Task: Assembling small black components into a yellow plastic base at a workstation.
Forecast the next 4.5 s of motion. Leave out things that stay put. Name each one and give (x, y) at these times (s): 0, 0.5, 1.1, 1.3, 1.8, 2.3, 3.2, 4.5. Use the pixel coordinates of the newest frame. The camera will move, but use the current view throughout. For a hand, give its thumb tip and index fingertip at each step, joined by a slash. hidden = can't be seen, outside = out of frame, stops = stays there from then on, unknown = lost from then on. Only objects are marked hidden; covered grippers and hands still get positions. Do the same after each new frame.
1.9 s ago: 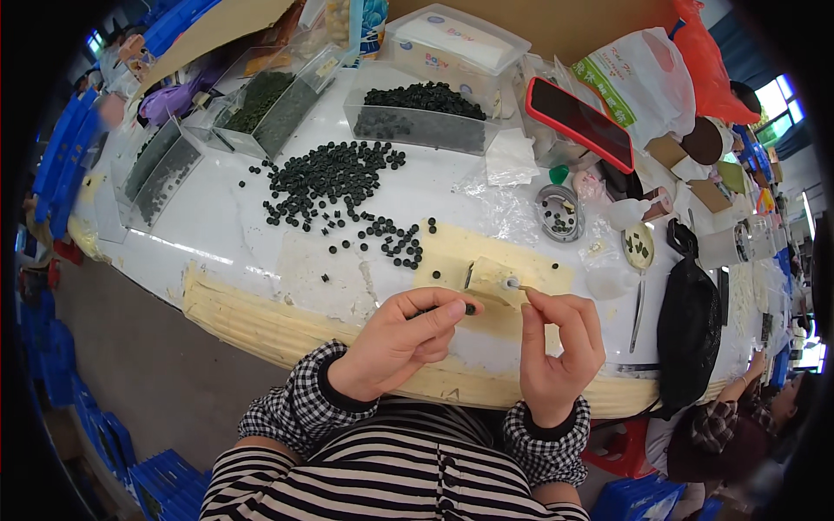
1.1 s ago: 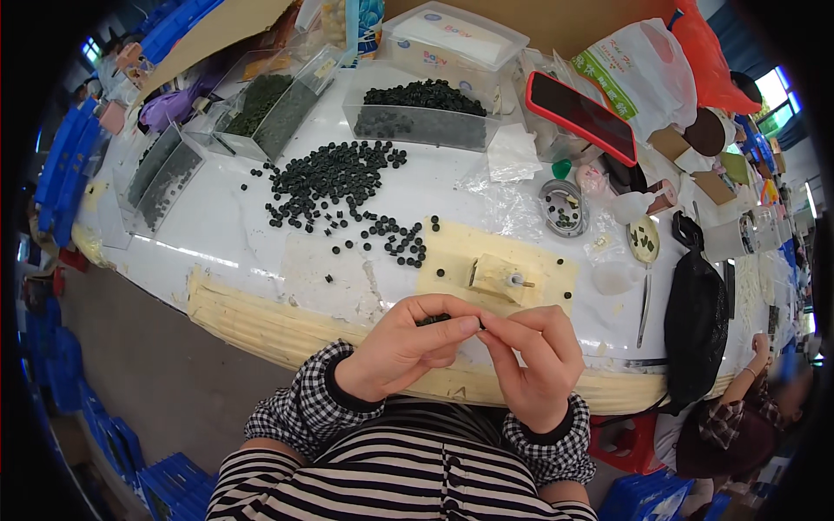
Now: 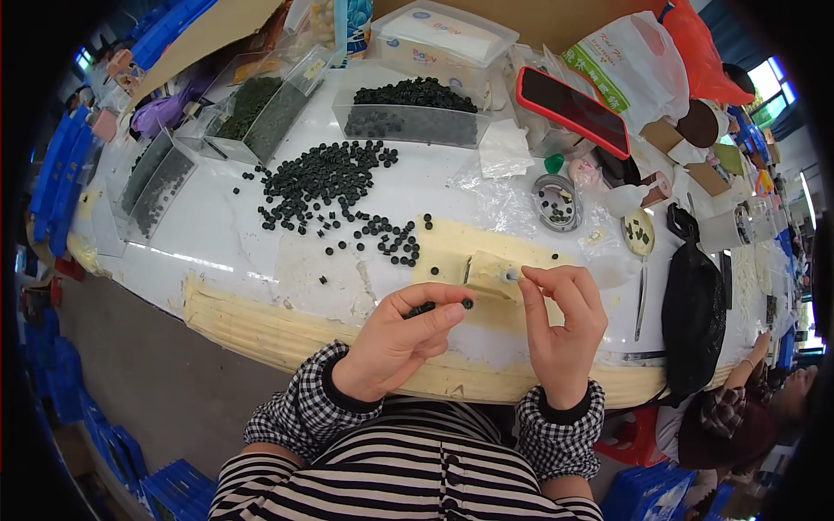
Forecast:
thin needle applicator with tan handle: (520, 276) (512, 316) (509, 311) (520, 306) (520, 275) stops
handful of small black components: (420, 310) (425, 319) (422, 318) (422, 318) (410, 318) (412, 325) stops
small black round component: (467, 303) (474, 318) (473, 319) (473, 317) (467, 308) (474, 311) stops
left hand: (453, 309)/(471, 297) (462, 320)/(477, 310) stops
right hand: (527, 287)/(534, 273) (537, 306)/(527, 299) (527, 304)/(522, 297) (543, 303)/(538, 293) (533, 276)/(539, 269) (486, 340)/(484, 309) (477, 343)/(477, 312) (476, 345)/(478, 314)

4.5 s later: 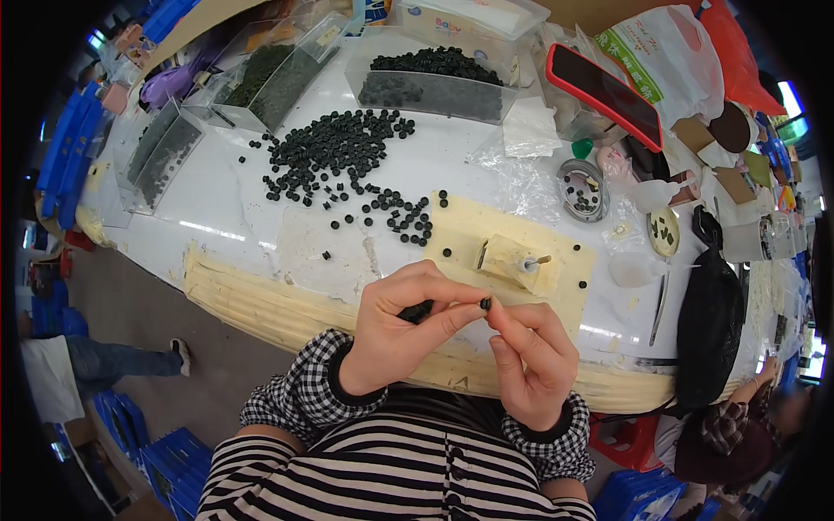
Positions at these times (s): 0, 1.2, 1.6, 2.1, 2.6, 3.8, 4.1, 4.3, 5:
handful of small black components: (416, 311) (416, 314) (415, 316) (417, 315) (417, 316) (428, 318) (439, 325) (440, 325) (430, 312)
left hand: (472, 314)/(481, 293) (471, 316)/(483, 292) (473, 316)/(485, 295) (471, 320)/(483, 299) (471, 320)/(482, 299) (432, 276)/(478, 270) (442, 283)/(487, 274) (443, 282)/(489, 276) (465, 307)/(486, 304)
right hand: (487, 337)/(492, 304) (487, 339)/(493, 303) (488, 337)/(493, 304) (486, 338)/(490, 308) (487, 338)/(490, 308) (495, 322)/(497, 299) (484, 318)/(481, 300) (484, 320)/(486, 307) (495, 326)/(498, 316)

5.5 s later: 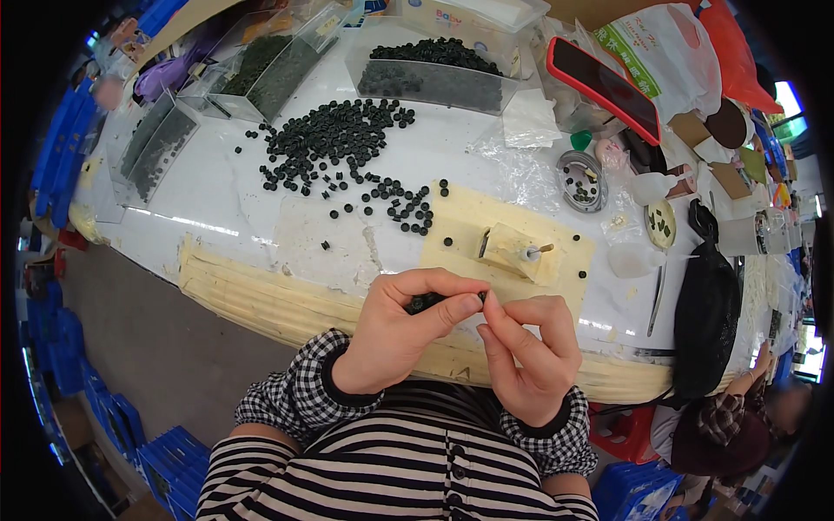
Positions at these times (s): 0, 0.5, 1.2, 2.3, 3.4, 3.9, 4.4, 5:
thin needle applicator with tan handle: (542, 249) (542, 249) (542, 249) (542, 249) (542, 249) (542, 249) (566, 285) (523, 286)
left hand: (471, 300)/(485, 285) (458, 283)/(486, 284) (474, 304)/(482, 284) (472, 307)/(481, 290) (475, 309)/(481, 293) (466, 295)/(482, 286) (461, 289)/(484, 281) (467, 293)/(489, 286)
right hand: (485, 325)/(488, 297) (502, 323)/(506, 293) (495, 330)/(492, 293) (493, 330)/(494, 295) (493, 327)/(491, 298) (546, 290)/(559, 254) (572, 281)/(581, 273) (546, 282)/(538, 273)

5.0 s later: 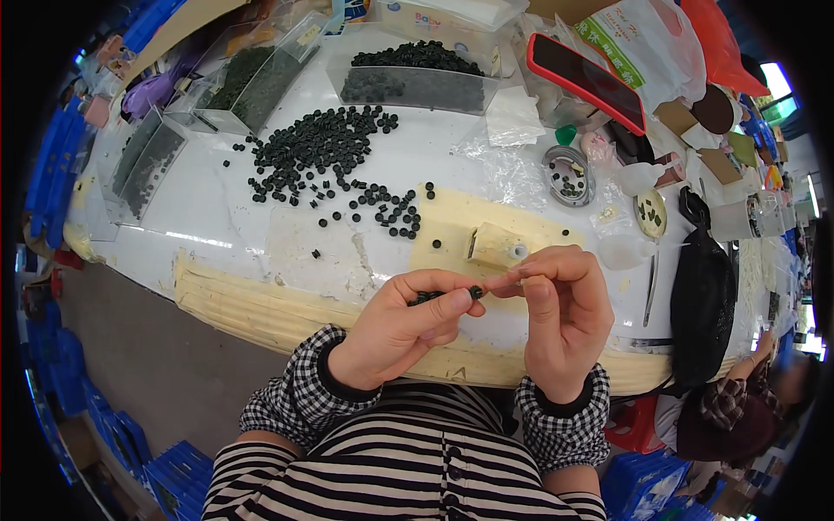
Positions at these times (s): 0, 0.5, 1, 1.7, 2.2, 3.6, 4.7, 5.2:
thin needle applicator with tan handle: (511, 284) (546, 258) (529, 254) stops
handful of small black components: (425, 298) (418, 295) (392, 302) (398, 311) stops
small black round component: (474, 292) (473, 284) (458, 279) (470, 288) (469, 293) stops
left hand: (457, 294)/(478, 286) (459, 293)/(472, 282) (448, 294)/(451, 275) (453, 302)/(461, 280) (455, 307)/(464, 283) stops
right hand: (533, 279)/(526, 270) (558, 259)/(565, 256) (526, 293)/(535, 261) (477, 322)/(474, 289) (476, 325)/(472, 295) (474, 328)/(473, 296) unknown

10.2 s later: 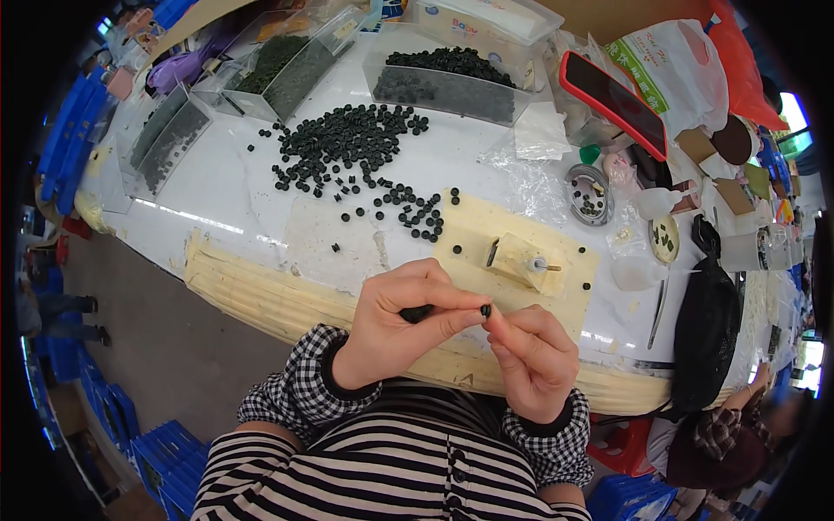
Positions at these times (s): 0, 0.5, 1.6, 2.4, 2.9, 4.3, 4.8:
handful of small black components: (416, 314) (414, 319) (416, 322) (415, 313) (380, 282) (433, 347) (436, 298)
left hand: (472, 322)/(480, 303) (469, 323)/(480, 304) (469, 318)/(481, 295) (458, 311)/(470, 289) (381, 239)/(414, 228) (461, 303)/(488, 306) (467, 305)/(483, 286)

